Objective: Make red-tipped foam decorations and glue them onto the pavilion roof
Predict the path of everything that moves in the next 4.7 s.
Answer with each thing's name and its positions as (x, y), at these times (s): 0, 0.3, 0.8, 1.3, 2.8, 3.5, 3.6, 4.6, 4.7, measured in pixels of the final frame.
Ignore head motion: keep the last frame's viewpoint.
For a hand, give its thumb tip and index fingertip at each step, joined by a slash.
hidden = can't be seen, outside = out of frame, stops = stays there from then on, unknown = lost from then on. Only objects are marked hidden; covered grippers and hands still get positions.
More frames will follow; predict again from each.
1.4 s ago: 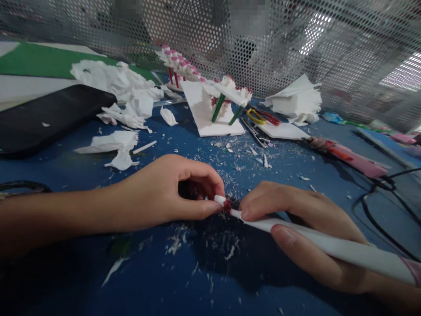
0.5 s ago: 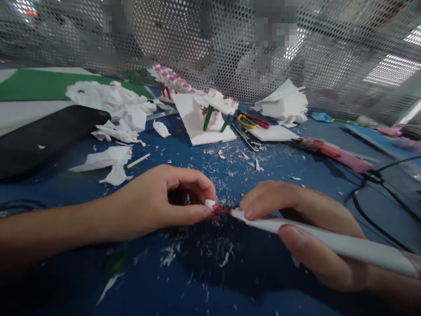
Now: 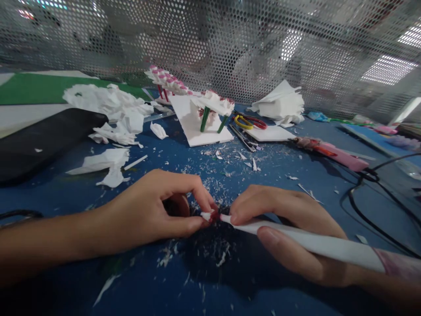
white marker with red tip: (329, 247) (324, 253) (322, 260) (329, 252) (323, 259) (321, 255) (321, 256) (314, 256) (314, 255)
small red-tipped white foam piece: (210, 216) (210, 213) (211, 209) (208, 206) (210, 211) (211, 209) (210, 209) (199, 203) (199, 201)
left hand: (206, 219)/(205, 218) (208, 218)/(207, 214) (210, 214)/(207, 211) (207, 210)/(206, 212) (207, 214)/(204, 213) (204, 211)/(201, 218) (203, 211)/(203, 215) (196, 205)/(197, 210) (199, 207)/(198, 213)
right hand: (253, 229)/(233, 227) (255, 228)/(231, 230) (247, 233)/(229, 229) (265, 236)/(239, 238) (247, 237)/(225, 233) (249, 230)/(229, 225) (246, 230)/(226, 224) (243, 229)/(224, 225) (241, 230)/(223, 226)

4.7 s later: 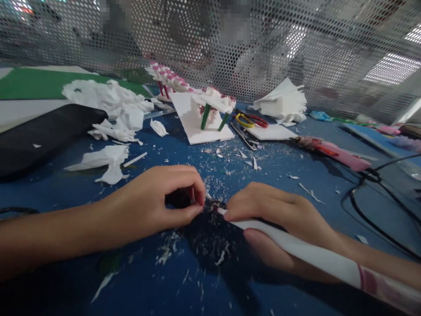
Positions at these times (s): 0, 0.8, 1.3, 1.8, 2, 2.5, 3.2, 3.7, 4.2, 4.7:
white marker with red tip: (316, 255) (302, 237) (301, 237) (301, 236) (302, 242) (301, 245) (319, 242) (314, 230) (301, 230) (286, 219)
small red-tipped white foam piece: (199, 199) hidden hidden hidden hidden hidden (199, 209) (200, 191) (199, 194) (197, 205)
left hand: (199, 205)/(198, 211) (196, 211)/(197, 223) (196, 210)/(197, 221) (194, 213)/(196, 222) (193, 212)/(195, 223) (188, 213)/(195, 228) (198, 212)/(201, 211) (196, 200)/(210, 188) (196, 202)/(202, 193) (197, 206)/(204, 212)
right hand: (241, 229)/(223, 224) (232, 236)/(216, 233) (228, 234)/(214, 226) (226, 229)/(211, 221) (226, 233)/(211, 224) (223, 233)/(210, 224) (240, 215)/(224, 211) (245, 193)/(231, 189) (243, 196)/(229, 193) (245, 190)/(230, 182)

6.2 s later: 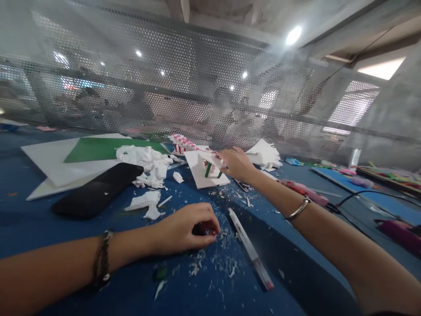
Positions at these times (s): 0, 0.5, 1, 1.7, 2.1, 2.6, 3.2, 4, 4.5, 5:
small red-tipped white foam piece: (214, 233) (215, 232) (212, 210) (209, 196) (214, 201) (222, 203) (221, 202) (210, 184) (216, 195) (219, 203)
white foam pavilion model with green pillars: (210, 169) (212, 175) (212, 176) (212, 176) (212, 176) (212, 176) (212, 176) (218, 176) (223, 179) (223, 180)
pink hot glue gun: (305, 191) (305, 191) (305, 191) (293, 185) (284, 181) (265, 187) (264, 184) (251, 173) (253, 176) (249, 174)
left hand: (215, 239)/(217, 240) (216, 239)/(216, 239) (214, 213)/(213, 211) (215, 194)/(206, 197) (217, 202)/(212, 201) (229, 202)/(221, 208) (225, 201)/(218, 206) (213, 184)/(207, 186) (219, 196)/(214, 197) (221, 204)/(215, 204)
right hand: (216, 166)/(215, 158) (215, 172)/(214, 162) (280, 176)/(286, 178) unknown

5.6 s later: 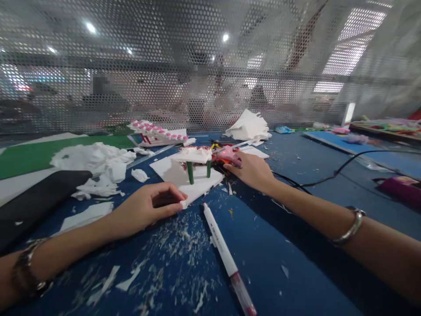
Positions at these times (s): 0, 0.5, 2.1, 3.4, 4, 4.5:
small red-tipped white foam piece: (184, 204) (183, 204) (179, 196) (238, 180) hidden hidden
white foam pavilion model with green pillars: (193, 170) (193, 170) (193, 170) (192, 171) (189, 181) (186, 185)
pink hot glue gun: (227, 155) (227, 155) hidden (274, 158) stops
left hand: (185, 204)/(181, 205) (185, 205)/(181, 205) (179, 201)/(176, 198) (194, 192)/(185, 182) (185, 187)/(183, 188) (175, 194)/(177, 195)

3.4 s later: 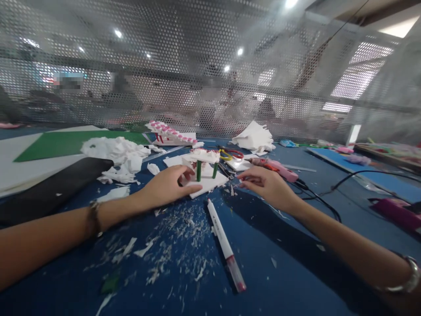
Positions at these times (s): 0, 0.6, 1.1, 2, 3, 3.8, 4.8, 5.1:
white foam pavilion model with green pillars: (201, 170) (197, 178) (193, 182) stops
left hand: (201, 187)/(194, 178) (194, 181)/(192, 183) (186, 186)/(186, 188) stops
right hand: (241, 183)/(236, 183) (219, 174)/(218, 171) (202, 176)/(203, 176) (202, 177)/(204, 179) (206, 179)/(203, 184) (208, 178)/(207, 187) (209, 178)/(201, 186) (208, 178)/(200, 187)

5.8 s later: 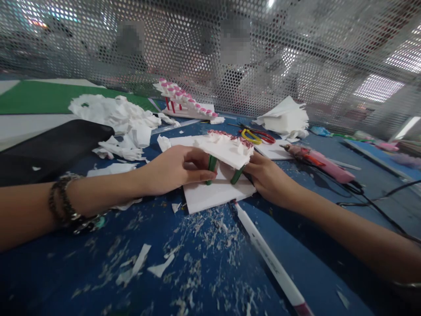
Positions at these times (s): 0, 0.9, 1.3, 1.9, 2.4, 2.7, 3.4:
right hand: (242, 170)/(225, 177) (248, 175)/(228, 175) (247, 171)/(227, 173) (246, 170)/(228, 173) (249, 173)/(232, 175) (248, 172)/(232, 175) (257, 171)/(235, 168)

